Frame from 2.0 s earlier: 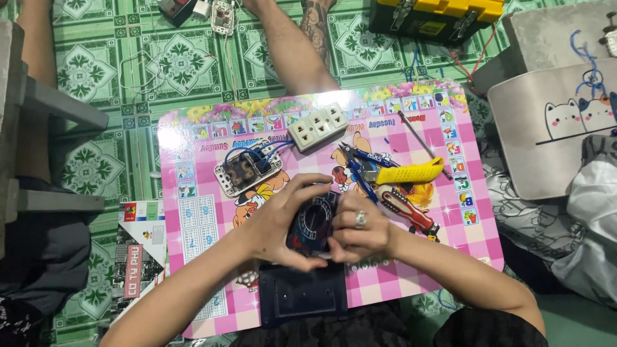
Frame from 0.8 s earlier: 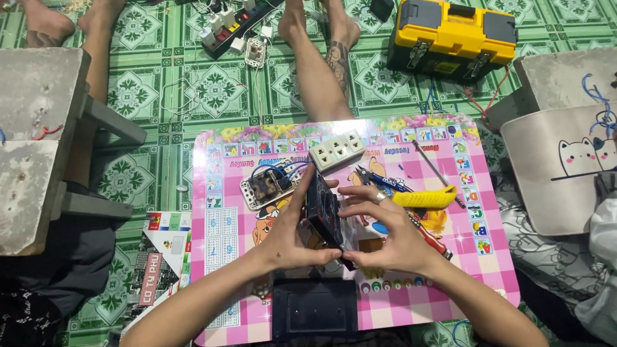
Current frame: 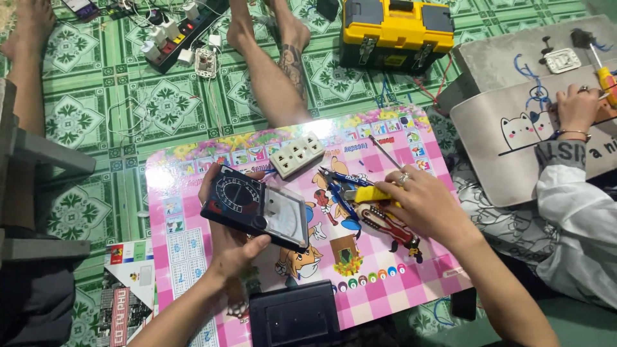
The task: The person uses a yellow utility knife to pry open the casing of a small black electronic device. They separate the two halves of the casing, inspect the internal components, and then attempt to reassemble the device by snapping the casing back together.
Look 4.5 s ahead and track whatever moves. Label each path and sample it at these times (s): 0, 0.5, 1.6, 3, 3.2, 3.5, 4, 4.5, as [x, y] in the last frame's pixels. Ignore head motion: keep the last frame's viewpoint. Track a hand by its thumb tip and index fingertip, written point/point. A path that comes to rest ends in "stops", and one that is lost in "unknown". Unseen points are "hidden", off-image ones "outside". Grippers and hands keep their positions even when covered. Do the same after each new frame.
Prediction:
yellow utility knife: [372, 194] [401, 169] [325, 224] [345, 231] [345, 231] [342, 230] [348, 229] [340, 230]
clear plastic meter cover: [285, 218] [290, 216] [281, 197] [276, 197] [275, 198] [271, 197] [275, 201] [266, 200]
left hand: [277, 242]/[219, 166] [273, 234]/[225, 166] [270, 220]/[213, 182] [277, 233]/[215, 203] [275, 231]/[215, 204] [273, 230]/[214, 204] [279, 238]/[218, 205] [269, 229]/[208, 208]
right hand: [387, 204]/[380, 187] [393, 179]/[387, 172] [339, 232]/[327, 212] [352, 233]/[336, 226] [345, 236]/[334, 225] [352, 234]/[339, 221] [363, 233]/[341, 217] [350, 229]/[335, 225]

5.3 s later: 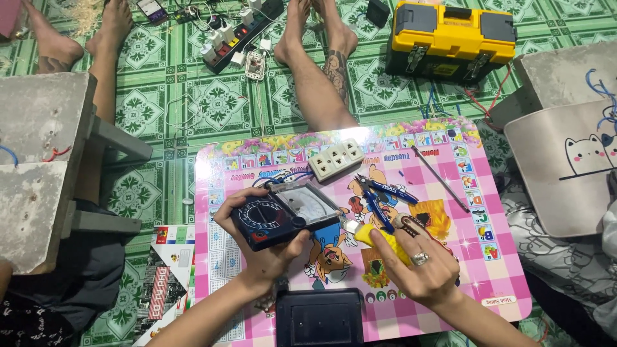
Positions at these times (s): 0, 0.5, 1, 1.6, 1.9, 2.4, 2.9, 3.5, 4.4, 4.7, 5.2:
black analog multimeter: [286, 213] [284, 213] [283, 210] [290, 202] [321, 222] [331, 247] [333, 244] [321, 237] [328, 251] stops
yellow utility knife: [382, 241] [385, 235] [379, 233] [413, 187] [422, 197] stops
clear plastic meter cover: [308, 203] [307, 203] [304, 199] [313, 204] [343, 228] [356, 245] [350, 272] [330, 262] [333, 276] stops
left hand: [301, 233]/[246, 202] [303, 235]/[246, 201] [300, 226]/[244, 202] [299, 227]/[239, 160] [330, 260]/[295, 178] [352, 278]/[334, 220] [333, 270]/[325, 185] [310, 245]/[312, 172] [338, 250]/[350, 207] [336, 247]/[352, 208] [332, 240]/[349, 205]
right hand: [381, 233]/[373, 233] [394, 242]/[380, 225] [379, 230]/[367, 224] [414, 199]/[414, 180] [354, 269]/[357, 193] [346, 277]/[356, 209] [353, 273]/[356, 243] [344, 280]/[351, 224] [327, 274]/[340, 253] [333, 278]/[341, 261] [331, 285]/[337, 256]

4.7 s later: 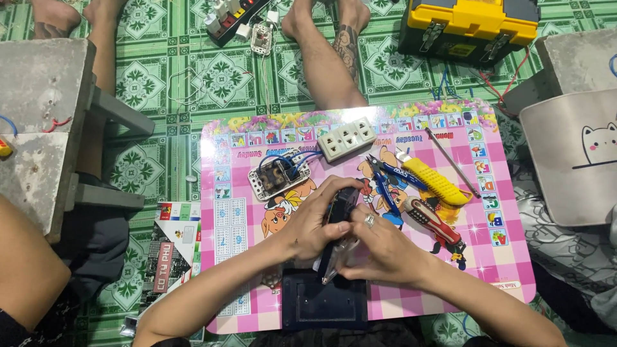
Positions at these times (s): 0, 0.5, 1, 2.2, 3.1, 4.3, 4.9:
black analog multimeter: [335, 231] [334, 230] [327, 219] [352, 195] [325, 187] [343, 219] [323, 197]
clear plastic meter cover: [339, 255] [337, 254] [339, 244] [360, 222] [343, 209] [367, 231] [334, 220]
left hand: [346, 226]/[362, 188] [342, 218]/[359, 185] [335, 201]/[346, 174] [349, 253]/[350, 157] [333, 236]/[315, 172] [367, 265]/[356, 197] [329, 230]/[336, 195]
right hand: [339, 257]/[348, 241] [337, 264]/[344, 235] [345, 257]/[339, 217] [351, 239]/[364, 197] [361, 261]/[367, 180] [347, 272]/[353, 211] [408, 194]/[416, 171]

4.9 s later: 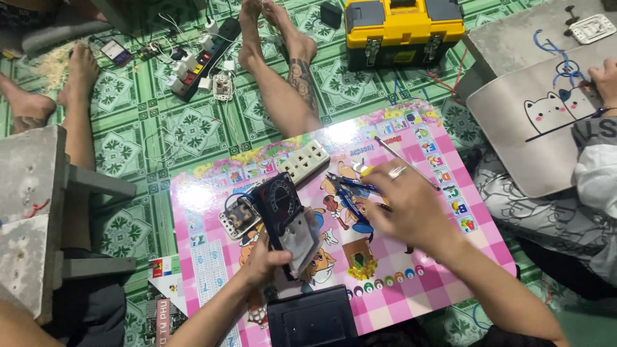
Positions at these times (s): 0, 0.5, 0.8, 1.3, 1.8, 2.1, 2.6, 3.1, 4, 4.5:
black analog multimeter: [285, 224] [292, 218] [295, 217] [304, 210] [302, 211] [304, 208] [306, 204] [306, 203] [296, 197] [307, 198]
yellow utility knife: [378, 183] [405, 167] [386, 197] [363, 224] [359, 230] [353, 237] [345, 236] [343, 207] [329, 213] [328, 216]
clear plastic meter cover: [300, 243] [297, 241] [293, 233] [303, 229] [299, 231] [299, 230] [302, 227] [302, 227] [295, 215] [302, 218]
left hand: [293, 255]/[300, 219] [297, 264]/[288, 206] [292, 239]/[293, 204] [299, 239]/[286, 204] [299, 239]/[286, 203] [294, 235]/[286, 206] [290, 235]/[284, 206] [290, 234]/[286, 204] [284, 225]/[280, 198] [290, 231]/[288, 201]
right hand: [360, 204]/[362, 181] [414, 179]/[405, 161] [376, 209]/[377, 189] [359, 226]/[353, 218] [356, 232]/[348, 227] [352, 241]/[345, 237] [340, 241]/[336, 239] [345, 209]/[332, 199] [337, 218]/[329, 210] [338, 223]/[332, 215]

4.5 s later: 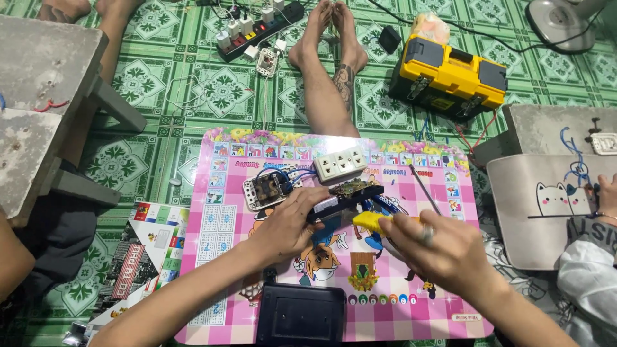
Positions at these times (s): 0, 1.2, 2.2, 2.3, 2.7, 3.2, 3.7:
black analog multimeter: [345, 200] [364, 229] [412, 196] [413, 197] [416, 197] [448, 190] [436, 197]
yellow utility knife: [382, 224] [458, 235] [458, 235] [458, 235] [458, 235] [458, 235] hidden
clear plastic meter cover: [335, 216] [339, 229] [393, 183] [393, 185] [387, 185] [403, 207] [394, 185]
left hand: [316, 224]/[327, 195] [328, 194]/[338, 182] [391, 207]/[398, 144] [390, 209]/[399, 145] [399, 205]/[393, 159] [410, 223]/[412, 168] [401, 212]/[401, 146]
right hand: [384, 233]/[387, 224] [397, 271]/[386, 195] [406, 215]/[427, 188] [406, 216]/[428, 188] [409, 210]/[430, 193] [438, 205]/[466, 189] [425, 212]/[457, 190]

